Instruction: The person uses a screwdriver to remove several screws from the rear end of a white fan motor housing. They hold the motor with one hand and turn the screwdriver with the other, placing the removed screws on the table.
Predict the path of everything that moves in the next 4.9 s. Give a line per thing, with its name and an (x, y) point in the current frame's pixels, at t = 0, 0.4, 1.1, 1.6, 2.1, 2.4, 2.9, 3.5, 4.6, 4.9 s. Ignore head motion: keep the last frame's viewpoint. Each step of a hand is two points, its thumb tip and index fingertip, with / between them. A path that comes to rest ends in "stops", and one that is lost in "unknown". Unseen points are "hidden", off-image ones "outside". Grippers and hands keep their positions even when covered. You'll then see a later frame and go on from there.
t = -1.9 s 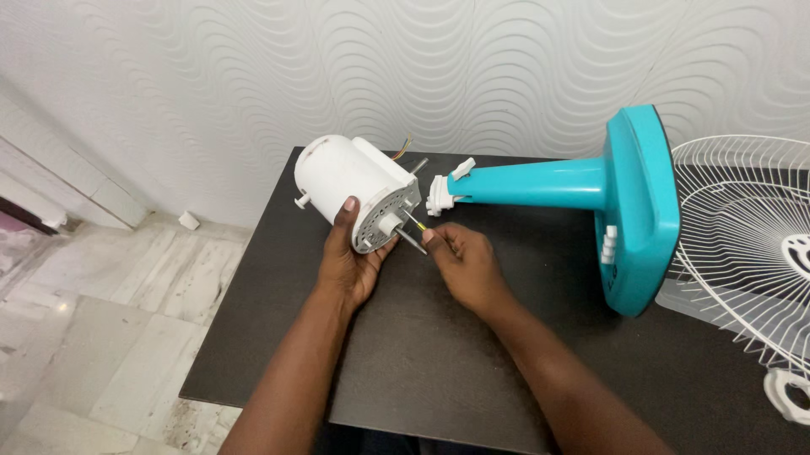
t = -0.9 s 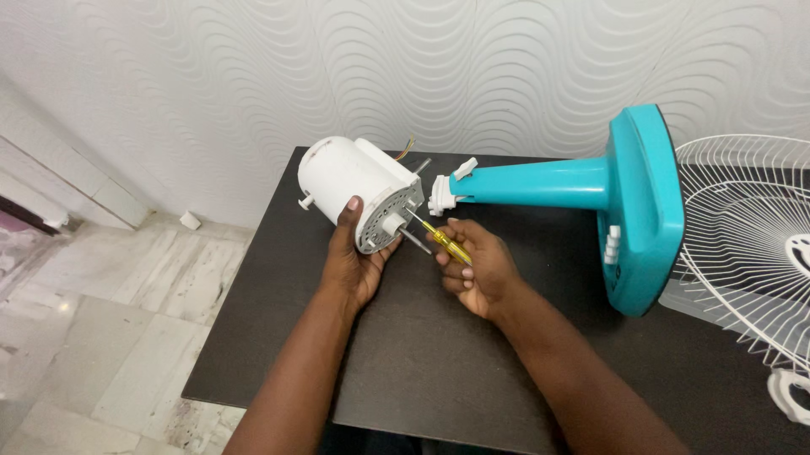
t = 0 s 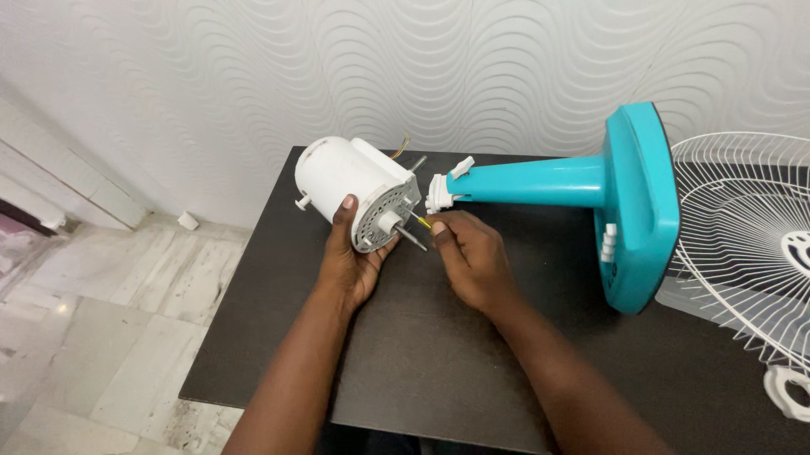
right hand: (436, 225)/(426, 219) (448, 222)/(439, 226) (427, 235)/(433, 229) (433, 226)/(443, 199) (439, 221)/(437, 202) (430, 227)/(441, 197) (428, 234)/(435, 195) (436, 237)/(435, 189) (431, 237)/(440, 194) (442, 225)/(447, 199)

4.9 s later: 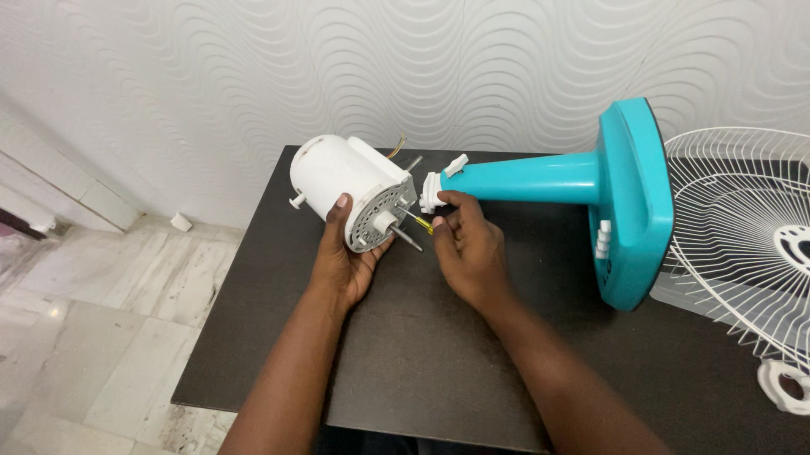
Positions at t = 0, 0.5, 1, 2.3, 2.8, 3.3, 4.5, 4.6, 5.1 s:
white fan motor housing: (351, 190) (351, 190) (349, 190) (353, 190) (369, 189) (375, 190) stops
yellow-handled screwdriver: (428, 227) (428, 225) (427, 225) (426, 216) (449, 223) stops
left hand: (342, 199)/(363, 198) (342, 200)/(360, 202) (339, 199)/(362, 198) (342, 203)/(361, 203) (365, 214)/(378, 204) (371, 217)/(385, 209) (369, 213)/(384, 206) (364, 210)/(389, 204) (362, 205)/(392, 207)
right hand: (436, 223)/(441, 198) (432, 221)/(439, 187) (435, 224)/(438, 192) (425, 224)/(425, 213) (421, 224)/(422, 230) (427, 224)/(428, 231) (426, 224)/(429, 234) stops

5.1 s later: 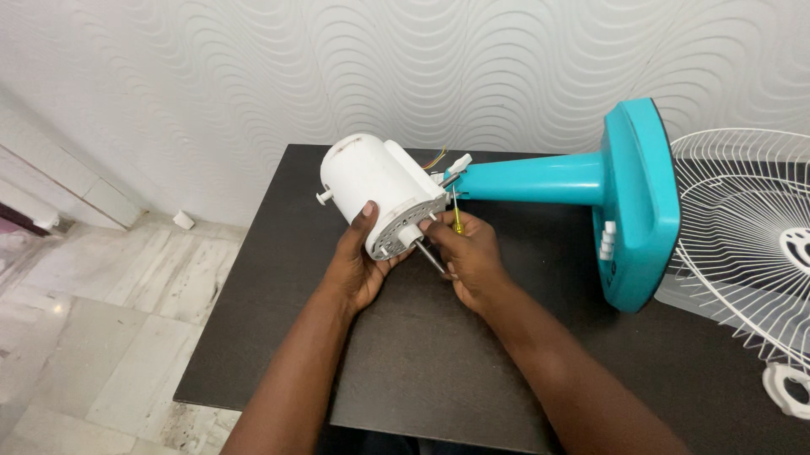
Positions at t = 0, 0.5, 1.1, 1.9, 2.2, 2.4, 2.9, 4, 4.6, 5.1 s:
yellow-handled screwdriver: (457, 221) (453, 220) (440, 221) (432, 224) (431, 220) (431, 219) (430, 222) (426, 221) stops
left hand: (366, 204)/(395, 206) (340, 189)/(392, 199) (356, 201)/(389, 208) (365, 205)/(398, 210) (366, 204)/(401, 212) (366, 204)/(400, 209) (351, 199)/(395, 200) (351, 200)/(396, 201) (355, 202)/(399, 204) (360, 206)/(401, 208)
right hand: (423, 222)/(430, 227) (418, 221)/(426, 217) (417, 228)/(426, 216) (415, 221)/(425, 206) (417, 223)/(423, 202) (418, 219)/(426, 202) (416, 223)/(423, 207) (417, 226)/(426, 208) stops

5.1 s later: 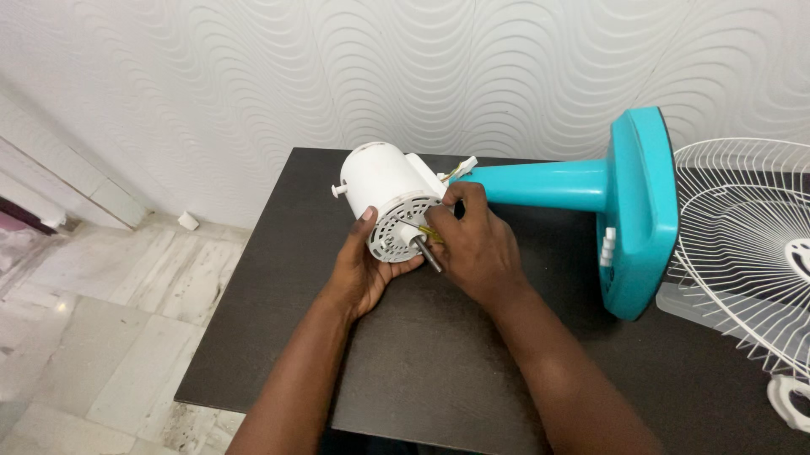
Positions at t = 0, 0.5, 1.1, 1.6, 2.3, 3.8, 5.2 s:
white fan motor housing: (391, 200) (391, 200) (388, 199) (388, 198) (387, 198) (360, 192) (380, 194)
left hand: (366, 209)/(405, 212) (366, 208)/(405, 211) (364, 208)/(402, 209) (365, 206)/(403, 208) (363, 207)/(400, 207) (342, 200)/(373, 197) (360, 210)/(394, 206)
right hand: (426, 242)/(433, 214) (427, 239)/(438, 214) (425, 236)/(434, 216) (426, 235)/(431, 212) (426, 234)/(433, 210) (435, 228)/(437, 215) (423, 231)/(432, 213)

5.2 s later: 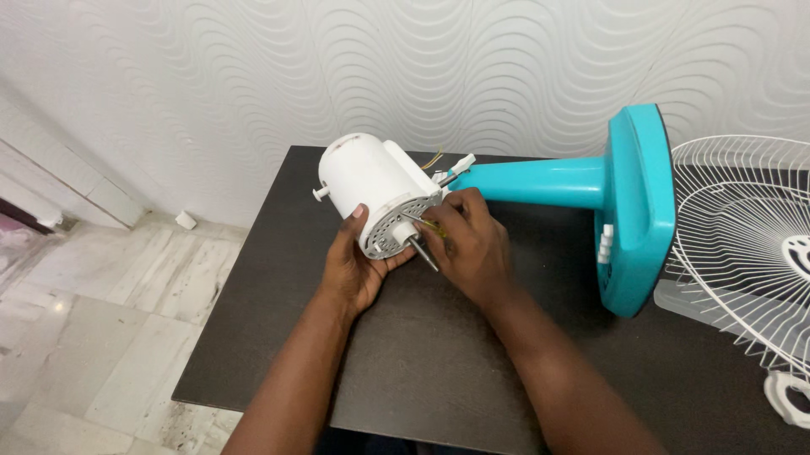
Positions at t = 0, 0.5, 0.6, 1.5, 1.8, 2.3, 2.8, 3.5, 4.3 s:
white fan motor housing: (377, 192) (378, 192) (378, 192) (379, 195) (375, 195) (360, 192) (352, 190) stops
left hand: (357, 208)/(391, 204) (360, 211)/(392, 207) (360, 211)/(392, 208) (367, 211)/(394, 209) (356, 209)/(391, 206) (341, 202)/(372, 199) (340, 199)/(362, 201) stops

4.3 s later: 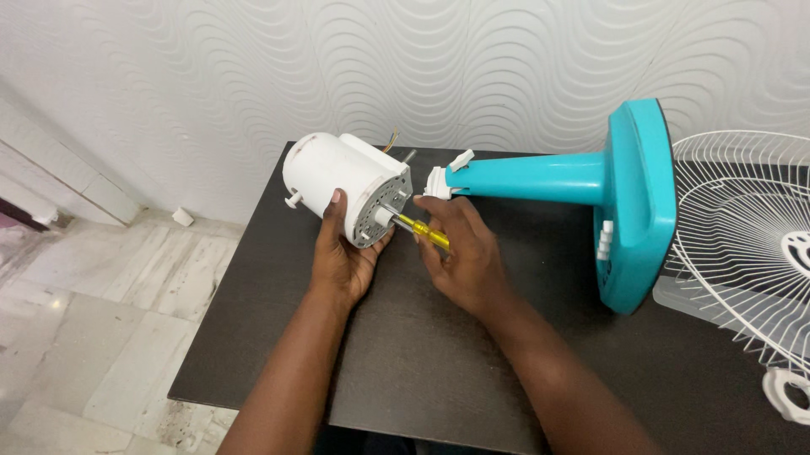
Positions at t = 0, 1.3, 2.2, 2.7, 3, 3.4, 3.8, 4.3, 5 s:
white fan motor housing: (347, 186) (348, 186) (349, 186) (349, 187) (351, 187) (351, 186) (348, 186) (344, 187) (366, 189)
yellow-handled screwdriver: (419, 227) (420, 228) (421, 229) (422, 229) (422, 230) (422, 229) (419, 228) (437, 219) (435, 226)
left hand: (334, 194)/(358, 191) (335, 194)/(361, 189) (336, 195)/(360, 190) (335, 195)/(360, 194) (337, 196)/(359, 191) (337, 196)/(359, 190) (334, 194)/(358, 192) (316, 194)/(355, 191) (337, 199)/(378, 195)
right hand: (418, 233)/(420, 198) (416, 232)/(420, 198) (416, 237)/(423, 202) (417, 233)/(423, 197) (417, 235)/(425, 198) (417, 234)/(425, 195) (413, 234)/(419, 202) (432, 223)/(436, 207) (420, 227)/(425, 212)

